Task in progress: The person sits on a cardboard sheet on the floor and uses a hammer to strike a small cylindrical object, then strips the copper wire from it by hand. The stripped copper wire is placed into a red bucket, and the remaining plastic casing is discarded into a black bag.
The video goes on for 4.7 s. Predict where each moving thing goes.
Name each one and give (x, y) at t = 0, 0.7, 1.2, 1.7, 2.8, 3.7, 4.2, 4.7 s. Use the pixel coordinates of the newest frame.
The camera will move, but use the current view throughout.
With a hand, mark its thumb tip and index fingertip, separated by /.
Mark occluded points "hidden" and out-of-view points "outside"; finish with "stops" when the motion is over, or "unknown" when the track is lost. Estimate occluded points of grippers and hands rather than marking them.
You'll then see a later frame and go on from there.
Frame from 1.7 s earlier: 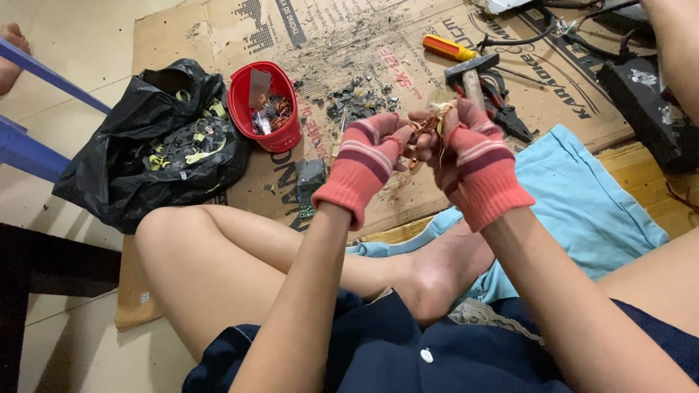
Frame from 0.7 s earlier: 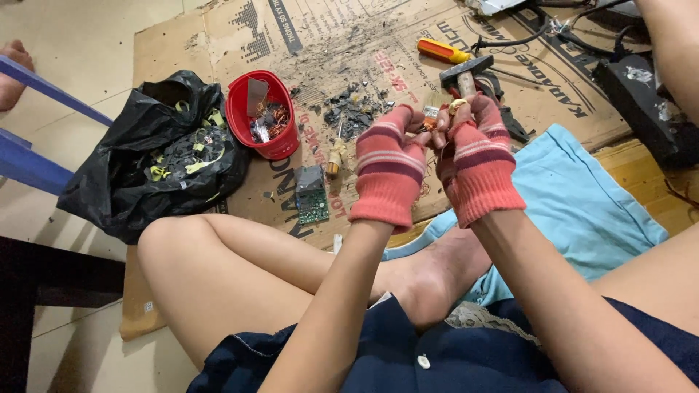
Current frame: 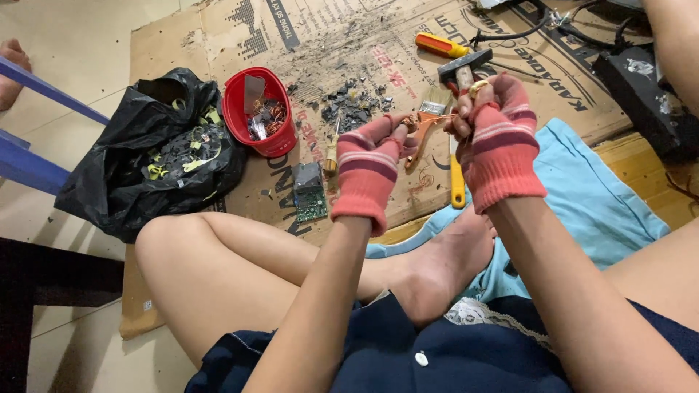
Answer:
tangled copper wire bundle: (461, 116) (465, 113) (468, 110) hidden hidden (474, 169) (439, 136) (437, 122)
small black plastic core piece: (408, 123) (394, 144) (378, 136) (397, 146) (396, 146) hidden hidden hidden
left hand: (403, 128)/(406, 116) (384, 150)/(399, 142) (375, 141)/(379, 139) (386, 152)/(392, 151) (386, 130)/(389, 112) (368, 140)/(367, 142) (393, 119)/(385, 115) (372, 118)/(351, 92)
right hand: (486, 82)/(483, 76) (427, 144)/(414, 145) (469, 101)/(476, 88) (417, 152)/(404, 153) (405, 128)/(398, 145) (468, 116)/(473, 125) (452, 110)/(442, 114) (433, 81)/(444, 79)

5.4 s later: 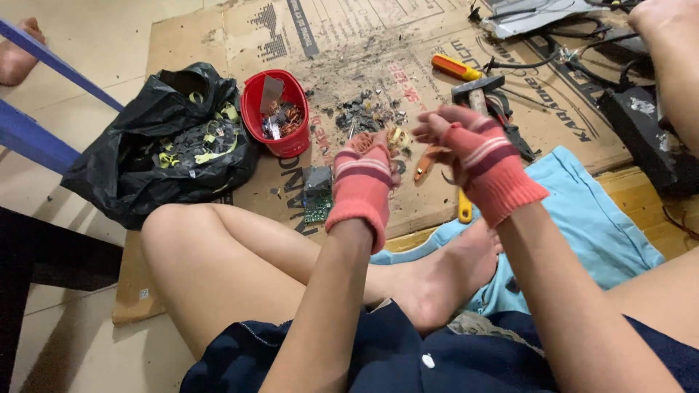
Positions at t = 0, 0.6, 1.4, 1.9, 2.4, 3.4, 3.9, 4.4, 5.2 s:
tangled copper wire bundle: (363, 142) (362, 147) (373, 144) (358, 141) (371, 164) (327, 164) (137, 178) (239, 172) (386, 163)
small coil wrapped in yellow tape: (398, 138) (405, 134) (428, 121) (420, 133) (426, 131) (399, 146) (474, 143) (476, 141) (434, 149)
left hand: (381, 131)/(366, 137) (381, 134)/(384, 150) (417, 127)/(403, 141) (376, 120)/(387, 131) (343, 120)/(358, 128) (289, 124)/(301, 139) (145, 155)/(164, 164) (257, 132)/(255, 130) (391, 137)/(408, 143)
right hand: (422, 116)/(427, 110) (420, 132)/(419, 133) (446, 111)/(442, 113) (440, 124)/(429, 121) (439, 128)/(426, 122) (403, 157)/(403, 165) (483, 147)/(484, 145) (487, 145)/(484, 145) (445, 151)/(446, 164)

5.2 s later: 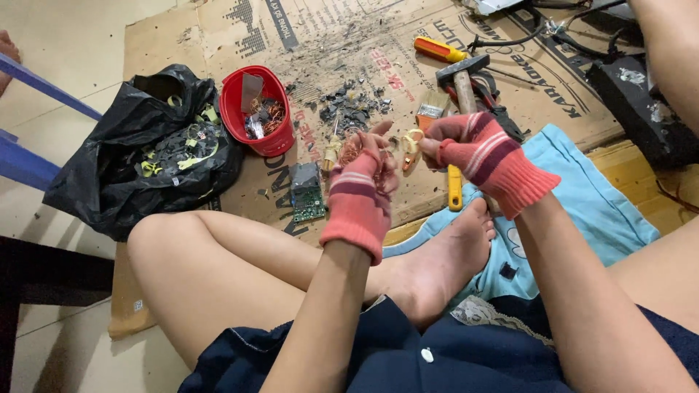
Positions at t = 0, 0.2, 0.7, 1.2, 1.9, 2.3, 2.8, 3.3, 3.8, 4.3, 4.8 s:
tangled copper wire bundle: (366, 158) (382, 178) (306, 186) (233, 193) (280, 127) (283, 129) (283, 129) (290, 127) (268, 131) stops
small coil wrapped in yellow tape: (413, 141) (407, 149) (475, 138) (435, 152) (436, 140) (437, 145) (437, 144) (451, 146) (448, 144) (417, 147) (402, 179)
left hand: (369, 132)/(387, 136) (362, 125)/(379, 134) (255, 145)/(269, 140) (191, 152)/(205, 161) (266, 159)/(273, 131) (276, 126)/(261, 112) (272, 114)/(270, 107) (288, 135)/(305, 128) (299, 126)/(302, 117) (395, 141)/(387, 123) (400, 175)/(395, 172)
right hand: (425, 143)/(426, 155) (419, 147)/(419, 158) (482, 130)/(475, 134) (438, 147)/(434, 142) (435, 151)/(435, 158) (436, 153)/(436, 158) (437, 152)/(436, 158) (450, 153)/(452, 155) (450, 148)/(447, 153) (428, 154)/(423, 166) (411, 186)/(403, 187)

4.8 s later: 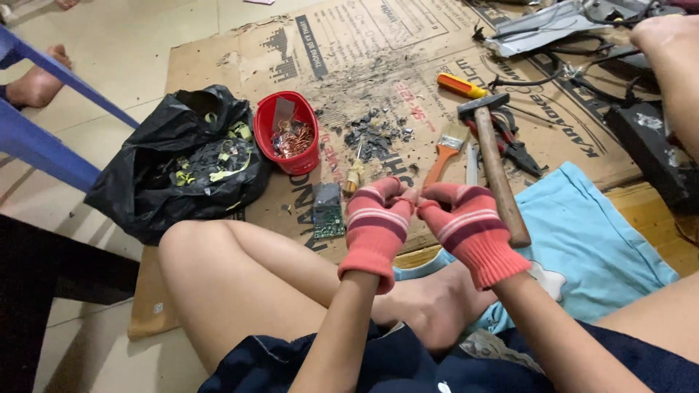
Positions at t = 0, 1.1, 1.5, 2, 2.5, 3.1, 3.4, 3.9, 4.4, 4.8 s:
small coil wrapped in yellow tape: (416, 196) (347, 210) (328, 214) (329, 212) (354, 234) (344, 223) (344, 215) (359, 218) (368, 223) (378, 230)
left hand: (415, 192)/(409, 189) (391, 213)/(391, 207) (324, 214)/(328, 212) (310, 214)/(318, 217) (335, 230)/(342, 233) (342, 213)/(346, 212) (334, 216)/(342, 215) (360, 227)/(361, 222) (366, 230)/(373, 233) (374, 238)/(377, 233)
right hand: (425, 203)/(417, 203) (528, 150)/(544, 153) (411, 158)/(409, 164) (304, 146)/(295, 135) (340, 209)/(334, 213) (357, 223)/(357, 229) (358, 208)/(356, 216) (351, 205)/(353, 208) (371, 220)/(365, 205) (365, 207)/(367, 216)

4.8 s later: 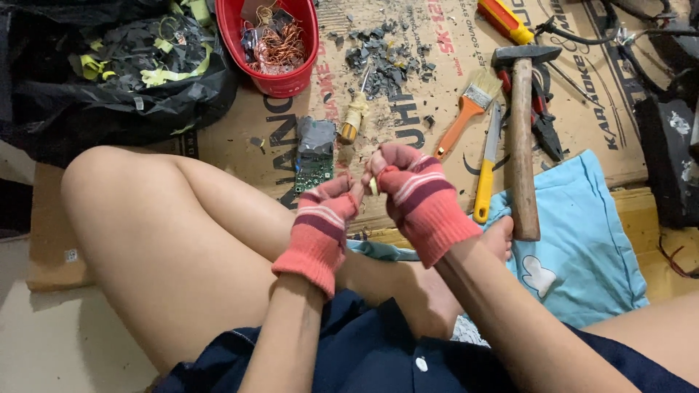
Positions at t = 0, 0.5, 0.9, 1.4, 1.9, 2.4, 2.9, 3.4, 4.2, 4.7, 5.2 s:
small coil wrapped in yellow tape: (371, 184) (372, 187) (379, 181) (376, 182) (358, 191) (353, 190) (369, 181) (381, 178) (391, 176) (389, 176) (377, 173)
left hand: (361, 190)/(362, 182) (367, 186)/(363, 184) (370, 180)/(367, 179) (359, 174)/(359, 177) (334, 168)/(341, 172) (327, 158)/(336, 164) (364, 168)/(363, 180) (371, 168)/(376, 180) (384, 181)/(388, 174) (382, 182)/(391, 180) (376, 174)/(379, 166)
right hand: (367, 155)/(368, 169) (377, 169)/(378, 182) (387, 169)/(390, 170) (386, 181)/(389, 181) (388, 203)/(384, 191) (372, 211)/(366, 206) (375, 172)/(378, 169) (390, 158)/(392, 157) (394, 170)/(395, 172) (395, 171)/(394, 174) (405, 162)/(401, 165)

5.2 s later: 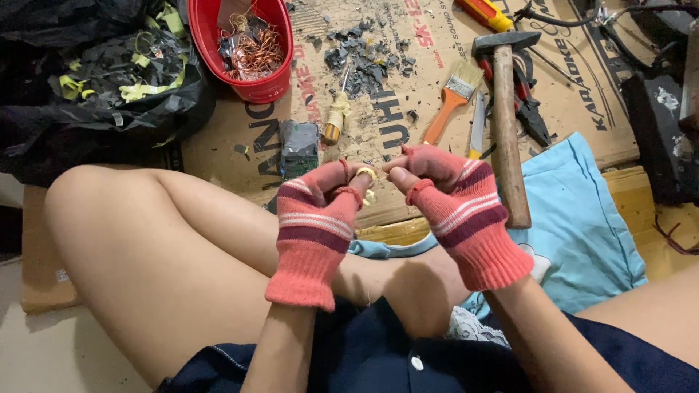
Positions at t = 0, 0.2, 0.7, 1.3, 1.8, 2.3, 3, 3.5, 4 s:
small coil wrapped in yellow tape: (366, 178) (365, 179) (366, 179) (368, 180) (373, 187) (379, 192) (377, 178) stops
left hand: (365, 180)/(368, 171) (366, 180)/(366, 171) (366, 181)/(362, 172) (361, 186)/(368, 183) (368, 194)/(372, 201) (368, 195)/(380, 193) (373, 189)/(377, 171) (371, 184)/(376, 176) (372, 186)/(372, 174)
right hand: (393, 166)/(389, 169) (382, 175)/(381, 181) (378, 177)/(379, 191) (393, 189)/(386, 177) (390, 194)/(383, 202) (399, 197)/(395, 205) (392, 166)/(390, 174) (393, 164)/(389, 175) (388, 169)/(387, 179)

